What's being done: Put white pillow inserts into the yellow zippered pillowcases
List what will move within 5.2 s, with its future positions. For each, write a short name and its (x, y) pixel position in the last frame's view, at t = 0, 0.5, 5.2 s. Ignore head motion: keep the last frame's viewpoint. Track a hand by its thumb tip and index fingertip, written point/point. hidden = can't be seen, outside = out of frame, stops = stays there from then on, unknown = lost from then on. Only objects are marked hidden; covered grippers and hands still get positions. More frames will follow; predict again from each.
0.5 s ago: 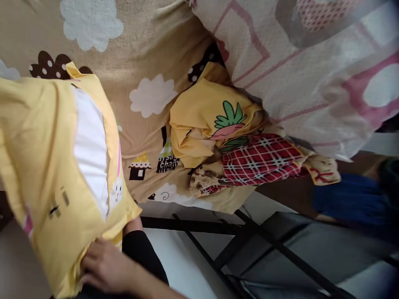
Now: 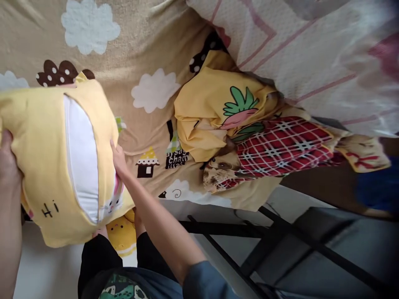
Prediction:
yellow bunny pillowcase: (56, 162) (81, 150) (106, 132)
white pillow insert: (82, 159) (90, 184) hidden
left hand: (9, 124)/outside (111, 162)/(121, 154) unknown
right hand: (111, 136)/(103, 140) (111, 198)/(110, 203) (168, 128)/(167, 122)

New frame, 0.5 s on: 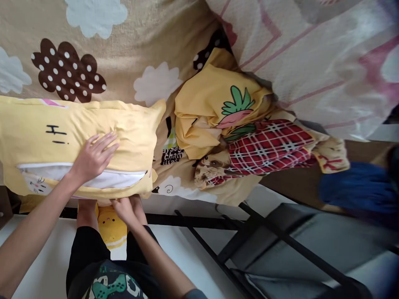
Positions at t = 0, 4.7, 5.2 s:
yellow bunny pillowcase: (78, 141) (106, 123) (101, 135)
white pillow insert: (87, 177) hidden (93, 170)
right hand: (107, 192)/(106, 196) (172, 120)/(171, 115) (169, 98)/(166, 107)

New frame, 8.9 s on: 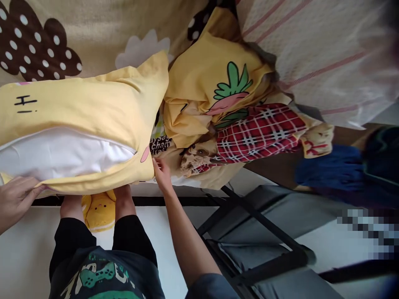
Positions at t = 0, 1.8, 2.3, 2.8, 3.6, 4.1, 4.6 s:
yellow bunny pillowcase: (75, 116) (81, 133) (82, 133) (75, 127) (83, 127) (72, 139) (63, 140)
white pillow insert: (65, 154) (79, 172) (82, 171) (77, 168) (98, 152) (76, 165) (71, 166)
right hand: (155, 159)/(152, 161) (160, 191)/(160, 199) (156, 195)/(155, 206) (152, 176)/(156, 162) (155, 157)/(155, 166) (145, 150)/(154, 133) (142, 153)/(135, 141)

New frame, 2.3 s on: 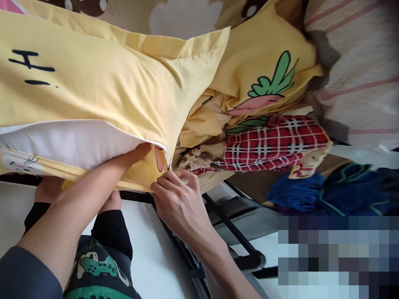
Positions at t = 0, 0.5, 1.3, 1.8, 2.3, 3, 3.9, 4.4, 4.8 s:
yellow bunny pillowcase: (84, 96) (76, 86) (86, 90) (70, 97) (57, 93) (55, 82) (72, 93) (103, 37) (63, 105)
white pillow insert: (75, 145) (68, 141) (97, 127) (70, 133) (63, 133) (62, 135) (63, 135) (54, 151) hidden
right hand: (161, 186)/(157, 198) (155, 166)/(161, 152) (159, 147)/(156, 157) (157, 133)/(173, 115) (157, 134)/(151, 118) (162, 89)/(174, 69) (161, 152)/(162, 143) (248, 62)/(221, 51) unknown

